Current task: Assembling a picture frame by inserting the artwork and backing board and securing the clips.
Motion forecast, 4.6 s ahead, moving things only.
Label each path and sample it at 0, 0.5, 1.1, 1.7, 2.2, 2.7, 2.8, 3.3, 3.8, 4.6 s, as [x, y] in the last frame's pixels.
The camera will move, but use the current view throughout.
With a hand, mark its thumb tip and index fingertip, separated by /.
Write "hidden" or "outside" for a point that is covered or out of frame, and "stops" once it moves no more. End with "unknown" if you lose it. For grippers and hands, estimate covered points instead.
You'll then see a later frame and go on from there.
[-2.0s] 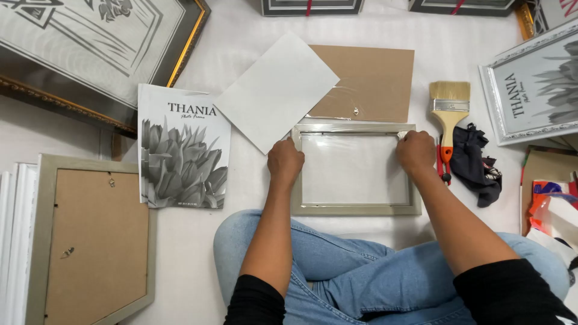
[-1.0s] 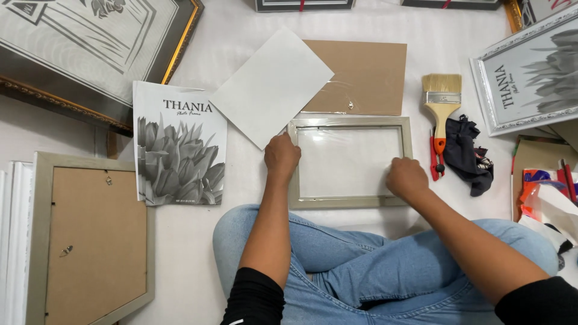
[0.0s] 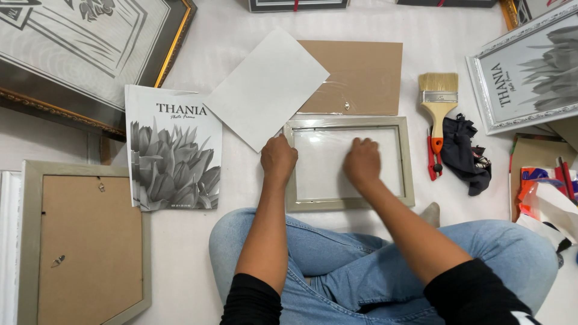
white paper sheet: [267, 88] [267, 88] [267, 88] [260, 91] [262, 83] [251, 85] [252, 87] [260, 74] [351, 113] [349, 162]
crumpled white tissue: hidden hidden [407, 151] [414, 138] [417, 141] [417, 141] [417, 141] [417, 141] [417, 141] hidden
left hand: [289, 151]/[279, 139] [290, 151]/[280, 138] [288, 147]/[277, 141] [244, 136]/[221, 142] [232, 120]/[236, 121] [223, 124]/[215, 120] [226, 126]/[213, 120] [223, 118]/[214, 112] [286, 128]/[281, 122] [294, 162]/[268, 150]
right hand: [354, 155]/[358, 149] [368, 144]/[371, 141] [417, 148]/[410, 147] [427, 136]/[436, 118] [419, 109]/[426, 113] [416, 115]/[419, 113] [416, 115]/[420, 112] [419, 119]/[422, 115] [412, 112]/[409, 115] [396, 151]/[398, 151]

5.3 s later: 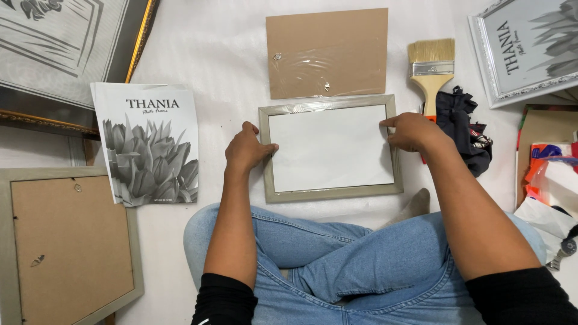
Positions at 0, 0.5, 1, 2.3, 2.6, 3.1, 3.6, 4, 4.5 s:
left hand: [274, 148]/[256, 135] [277, 144]/[255, 131] [325, 154]/[319, 127] [324, 158]/[314, 129] [323, 159]/[314, 128] [321, 164]/[313, 127] [318, 164]/[310, 127] [320, 167]/[309, 126] [318, 169]/[306, 127]
right hand: [394, 140]/[384, 128] [390, 137]/[381, 117] [385, 135]/[379, 114] [386, 138]/[378, 124] stops

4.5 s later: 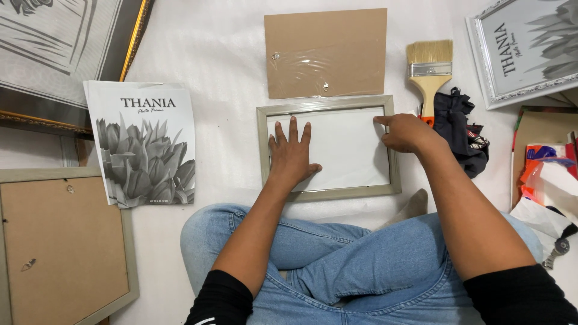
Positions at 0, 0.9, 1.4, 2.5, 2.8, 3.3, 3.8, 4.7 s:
clear plastic sheet: [317, 72] [317, 72] [317, 72] [323, 68] [340, 96] [336, 148] [334, 146] [333, 140]
left hand: [318, 168]/[307, 125] [318, 168]/[307, 125] [318, 168]/[307, 125] [287, 58]/[288, 57] [311, 114]/[307, 110] [314, 182]/[314, 176] [331, 202]/[327, 155] [334, 191]/[336, 158]
right hand: [389, 139]/[379, 122] [390, 138]/[379, 125] [390, 138]/[379, 125] [366, 139]/[357, 126] [392, 121]/[389, 112] [399, 94]/[409, 106] [405, 144]/[402, 142] [377, 150]/[369, 123]

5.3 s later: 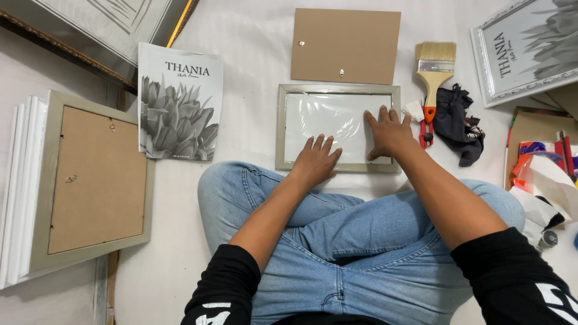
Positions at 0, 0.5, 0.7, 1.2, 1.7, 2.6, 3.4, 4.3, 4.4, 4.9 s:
grey-beige picture frame: [339, 127] [339, 127] [339, 127] [339, 127] [339, 127] [344, 108] [347, 129] [329, 123] stops
white paper sheet: [338, 128] [338, 128] [338, 128] [338, 128] [338, 128] [344, 106] [349, 128] [326, 117] stops
clear plastic sheet: [338, 127] [340, 127] [341, 127] [341, 127] [339, 128] [344, 106] [348, 128] [326, 118] stops
left hand: [332, 173]/[338, 148] [324, 175]/[320, 141] [325, 175]/[319, 140] [322, 169]/[325, 144] [324, 170]/[339, 140] [340, 130]/[341, 132] [332, 162]/[338, 158] [336, 176]/[347, 158] [336, 176]/[347, 158] [343, 183]/[342, 164]
right hand: [370, 159]/[367, 113] [361, 176]/[363, 141] [362, 178]/[365, 144] [363, 170]/[365, 141] [364, 167]/[365, 144] [412, 72]/[416, 65] [420, 97]/[422, 89] [361, 151]/[356, 141] [352, 126]/[352, 119] [336, 64]/[336, 27]

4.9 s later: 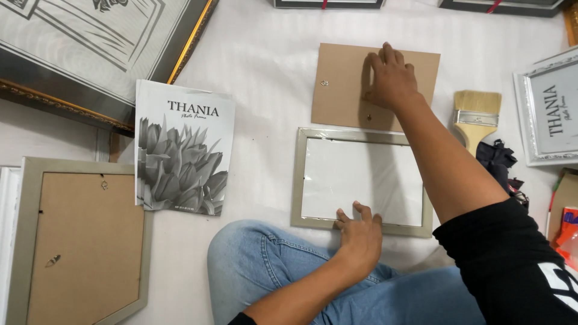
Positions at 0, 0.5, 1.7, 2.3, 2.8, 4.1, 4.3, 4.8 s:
brown backing board: [374, 88] [385, 100] [375, 158] [374, 160] [369, 174] [365, 186] stops
left hand: [370, 240]/[369, 217] [338, 171]/[320, 148] [323, 132]/[309, 122] [318, 138]/[310, 121] [313, 155]/[313, 129] [307, 167]/[307, 144] [307, 168]/[308, 145] [305, 166]/[310, 149]
right hand: [369, 98]/[372, 56] [387, 84]/[389, 63] [441, 147]/[449, 129] [433, 161]/[439, 133] [422, 177]/[432, 148] [419, 186]/[425, 157] stops

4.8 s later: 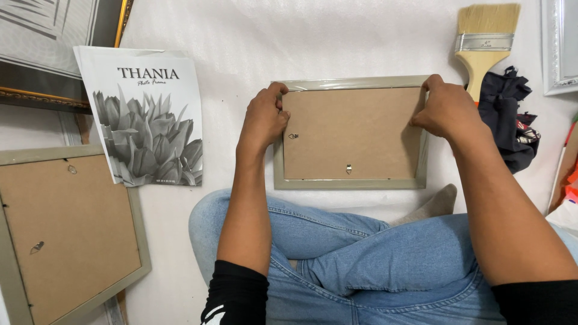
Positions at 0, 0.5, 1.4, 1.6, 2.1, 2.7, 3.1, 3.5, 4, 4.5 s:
left hand: [283, 116]/[287, 94] [282, 117]/[283, 94] [284, 138]/[270, 131] [285, 139]/[271, 132] [278, 124]/[269, 130] [281, 124]/[271, 125] [280, 124]/[269, 122] [287, 122]/[270, 124] [288, 121]/[272, 128] [355, 135]/[348, 90]
right hand: [418, 125]/[430, 89] [378, 122]/[390, 79] [370, 128]/[381, 91] [370, 128]/[381, 91] [372, 126]/[377, 90] [369, 123]/[371, 92] [364, 124]/[368, 93] [427, 118]/[431, 111] [420, 119]/[424, 112] [426, 119]/[420, 116]

